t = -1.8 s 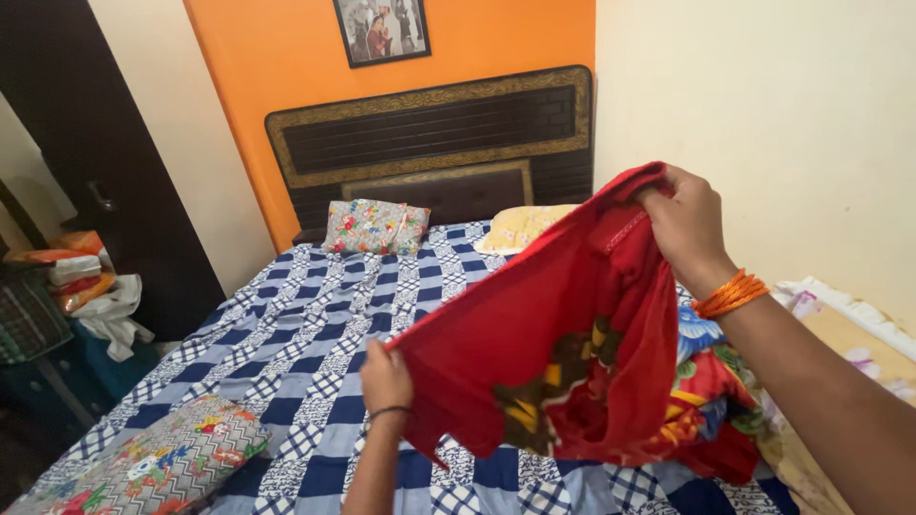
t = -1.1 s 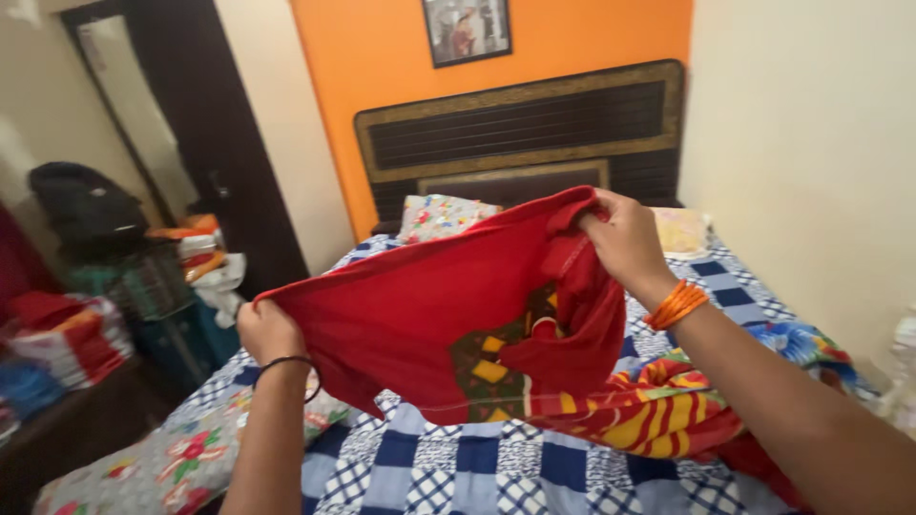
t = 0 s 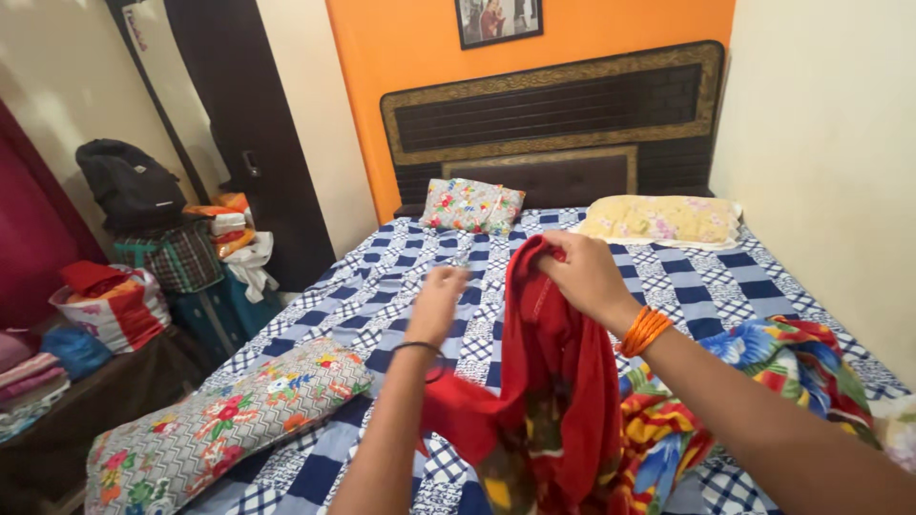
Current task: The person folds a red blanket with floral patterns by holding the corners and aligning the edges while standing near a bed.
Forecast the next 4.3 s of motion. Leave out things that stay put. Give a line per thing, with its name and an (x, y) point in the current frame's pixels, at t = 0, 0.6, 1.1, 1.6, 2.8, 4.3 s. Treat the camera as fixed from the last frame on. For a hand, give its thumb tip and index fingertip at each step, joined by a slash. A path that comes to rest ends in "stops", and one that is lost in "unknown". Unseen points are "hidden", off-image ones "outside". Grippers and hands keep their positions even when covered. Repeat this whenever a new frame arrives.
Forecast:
red floral blanket: (601, 408) (616, 410) (596, 396) (558, 398) (593, 396) (642, 421)
left hand: (462, 271)/(460, 274) (546, 302)/(538, 297) (449, 275)/(446, 267) (376, 288)/(363, 291) (465, 277)/(467, 263) (591, 320)/(570, 267)
right hand: (537, 257)/(533, 245) (548, 284)/(569, 254) (605, 293)/(603, 280) (659, 288)/(654, 279) (614, 293)/(610, 286) (568, 295)/(557, 281)

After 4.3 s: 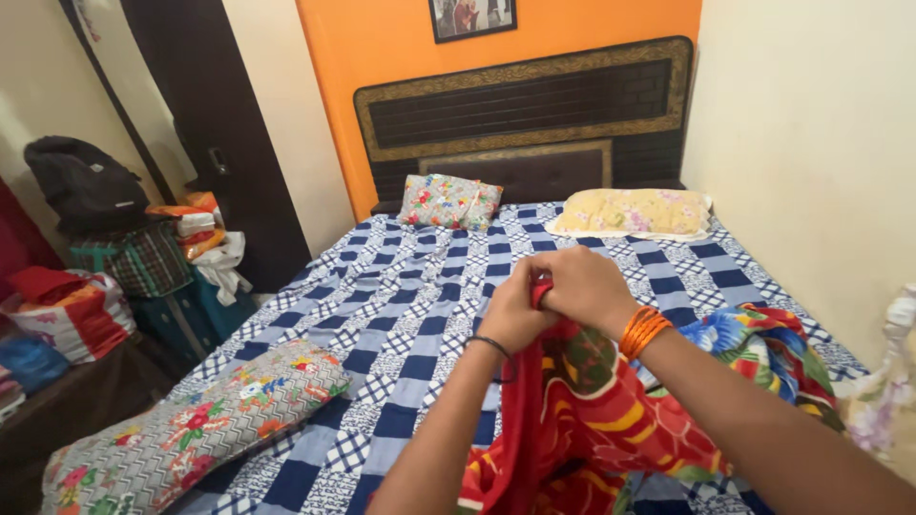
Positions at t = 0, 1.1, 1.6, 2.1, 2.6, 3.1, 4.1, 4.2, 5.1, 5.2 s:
red floral blanket: (615, 415) (595, 401) (591, 408) (554, 405) (545, 393) (570, 389) (531, 365) (522, 364) (539, 365) (553, 364)
left hand: (564, 316)/(543, 264) (511, 271)/(510, 276) (475, 248)/(475, 246) (380, 231)/(379, 232) (341, 246)/(337, 242) (504, 297)/(500, 281) (348, 242)/(355, 244) (322, 240)/(328, 242) (381, 228)/(392, 221) (424, 230)/(434, 226)
right hand: (540, 292)/(529, 278) (528, 280)/(540, 268) (535, 354)/(530, 347) (546, 359)/(553, 365) (562, 308)/(568, 314) (487, 261)/(489, 257) (554, 304)/(563, 310) (558, 303)/(587, 304) (560, 264)/(561, 271) (545, 250)/(540, 254)

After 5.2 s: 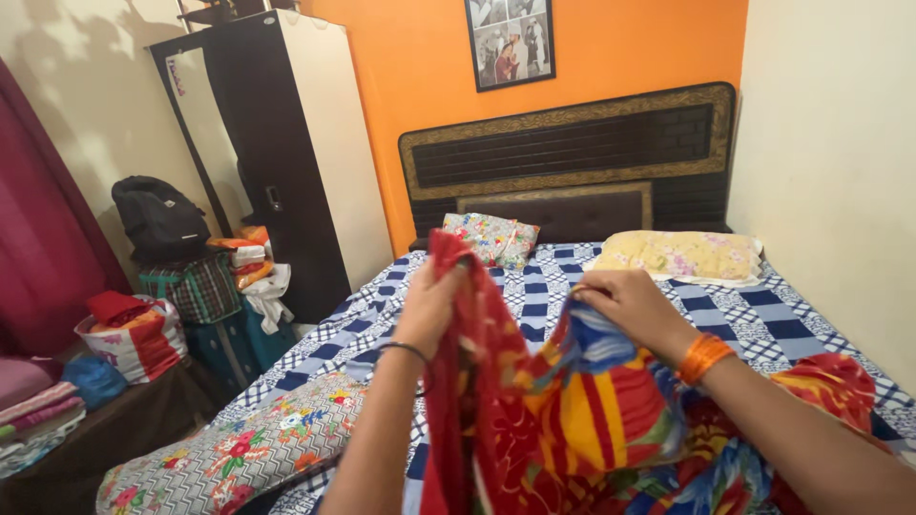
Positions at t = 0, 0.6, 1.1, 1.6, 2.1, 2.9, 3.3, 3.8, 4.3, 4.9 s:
red floral blanket: (587, 408) (614, 406) (584, 390) (536, 391) (516, 395) (595, 403) (599, 409) (567, 407) (532, 401) (574, 401)
left hand: (461, 267)/(471, 263) (556, 304)/(564, 297) (448, 247)/(451, 243) (350, 247)/(354, 243) (294, 254)/(294, 253) (526, 258)/(517, 253) (550, 294)/(549, 288) (444, 260)/(442, 246) (333, 256)/(315, 252) (478, 256)/(461, 234)
right hand: (580, 290)/(574, 294) (558, 274)/(563, 275) (590, 294)/(605, 298) (592, 331)/(603, 328) (615, 327)/(635, 332) (542, 263)/(533, 244) (547, 281)/(552, 278) (572, 325)/(595, 329) (603, 317)/(619, 317) (554, 265)/(554, 260)

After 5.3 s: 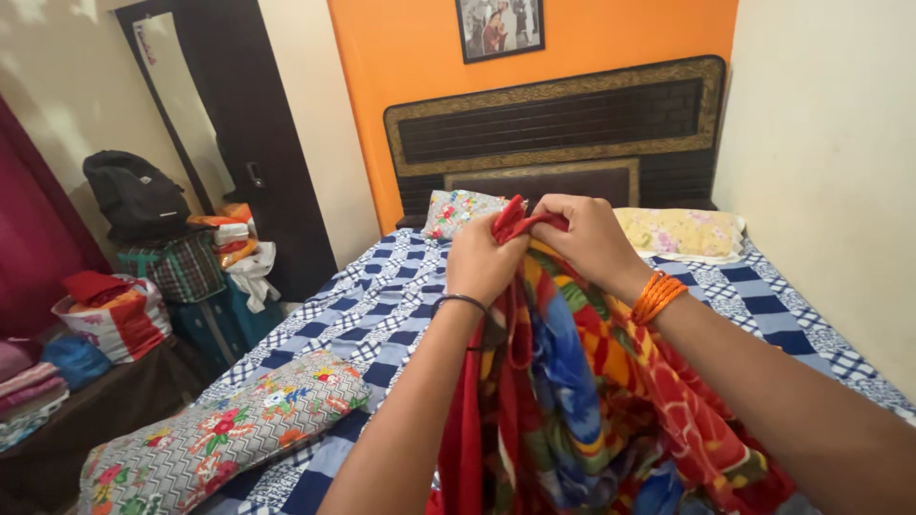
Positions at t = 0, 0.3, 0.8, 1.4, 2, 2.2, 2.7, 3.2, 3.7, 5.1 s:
red floral blanket: (580, 386) (572, 388) (560, 384) (529, 372) (571, 390) (589, 391) (570, 394) (532, 384) (531, 370) (542, 397)
left hand: (524, 236)/(518, 225) (499, 223)/(489, 206) (432, 217)/(426, 211) (348, 224)/(343, 222) (513, 239)/(522, 211) (539, 242)/(547, 229) (496, 232)/(493, 234) (400, 230)/(399, 227) (369, 244)/(363, 245) (424, 258)/(406, 239)
right hand: (531, 225)/(536, 220) (533, 262)/(549, 256) (586, 288)/(589, 286) (646, 275)/(641, 275) (550, 235)/(554, 236) (536, 224)/(535, 209) (528, 245)/(541, 249) (591, 275)/(580, 269) (613, 251)/(610, 248) (554, 286)/(576, 284)

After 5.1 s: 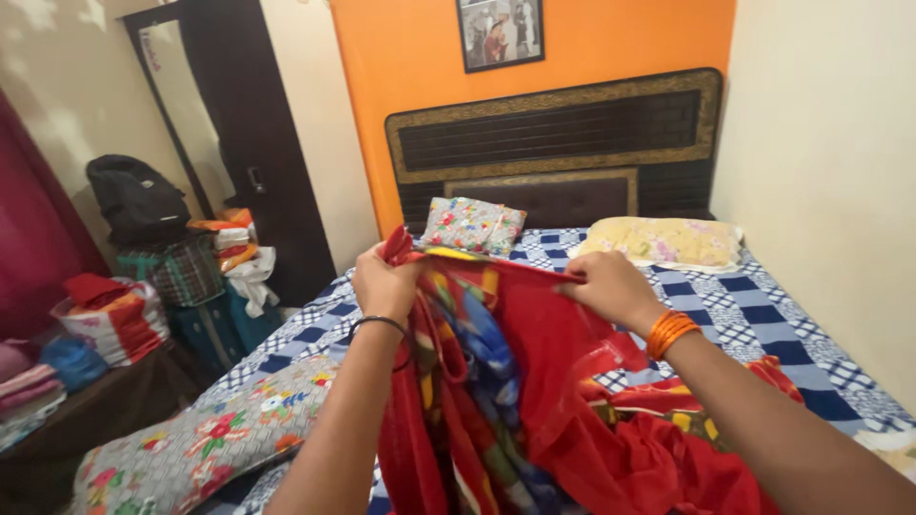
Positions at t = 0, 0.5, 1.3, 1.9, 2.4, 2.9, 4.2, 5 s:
red floral blanket: (544, 401) (544, 402) (561, 463) outside outside outside outside outside
left hand: (425, 260)/(408, 241) (394, 270)/(378, 262) (456, 309)/(443, 302) (289, 357)/(279, 354) outside outside outside outside
right hand: (556, 288)/(578, 287) (613, 273)/(613, 275) (496, 371)/(495, 361) (341, 412)/(366, 392) outside/(118, 493) outside outside outside

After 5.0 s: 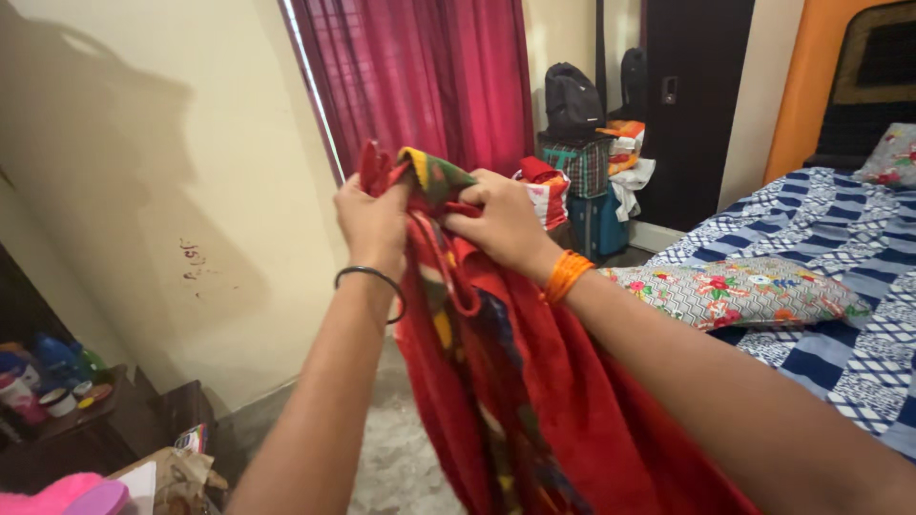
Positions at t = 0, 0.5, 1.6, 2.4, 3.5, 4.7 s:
red floral blanket: (537, 372) (435, 393) (536, 337) (672, 265) (678, 371) (734, 426)
left hand: (411, 172)/(404, 168) (280, 192)/(271, 188) (520, 132)/(507, 128) (646, 69)/(632, 55) (656, 258)/(629, 249) (689, 307)/(696, 305)
right hand: (446, 221)/(463, 210) (329, 237)/(345, 224) (549, 178)/(550, 165) (684, 96)/(679, 82) (704, 270)/(706, 268) (711, 328)/(716, 328)

